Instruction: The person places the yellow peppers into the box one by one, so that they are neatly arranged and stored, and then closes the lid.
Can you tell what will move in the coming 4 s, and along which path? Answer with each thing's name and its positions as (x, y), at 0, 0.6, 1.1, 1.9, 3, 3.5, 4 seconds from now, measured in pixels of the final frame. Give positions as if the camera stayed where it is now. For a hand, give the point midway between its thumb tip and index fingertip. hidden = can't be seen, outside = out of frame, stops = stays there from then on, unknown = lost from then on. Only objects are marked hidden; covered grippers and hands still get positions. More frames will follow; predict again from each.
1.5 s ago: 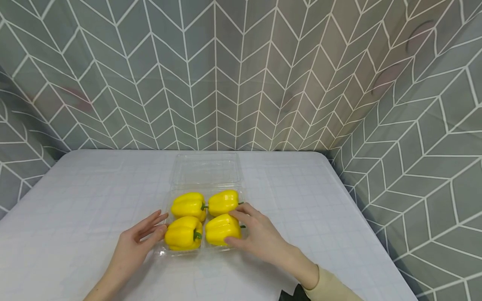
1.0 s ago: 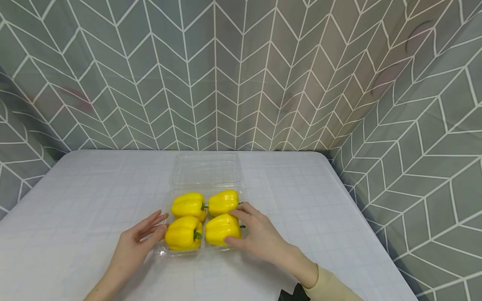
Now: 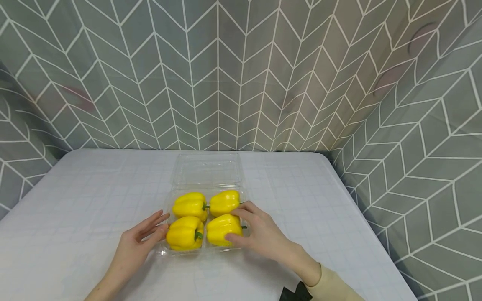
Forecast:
clear plastic clamshell box: (207, 209) (207, 209) (207, 209) (211, 208) (218, 208) stops
left hand: (161, 219) (158, 219) (159, 212) (166, 197) (175, 196) stops
right hand: (225, 228) (240, 208) (246, 200) (250, 197) (255, 196) stops

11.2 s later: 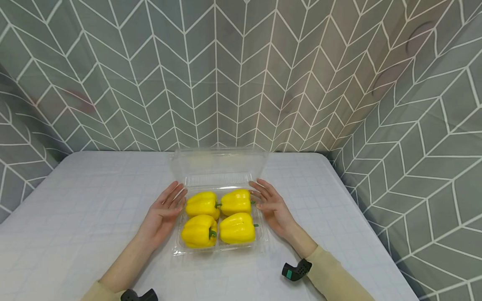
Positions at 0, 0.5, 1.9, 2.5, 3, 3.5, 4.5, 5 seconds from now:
clear plastic clamshell box: (218, 207) (219, 209) (218, 215) (219, 218) (218, 217) (218, 217) (219, 217) (219, 212)
left hand: (175, 196) (176, 195) (172, 192) (175, 195) (172, 204) (171, 214) (171, 227) (171, 223)
right hand: (255, 192) (255, 193) (259, 199) (260, 198) (261, 206) (263, 216) (263, 227) (263, 221)

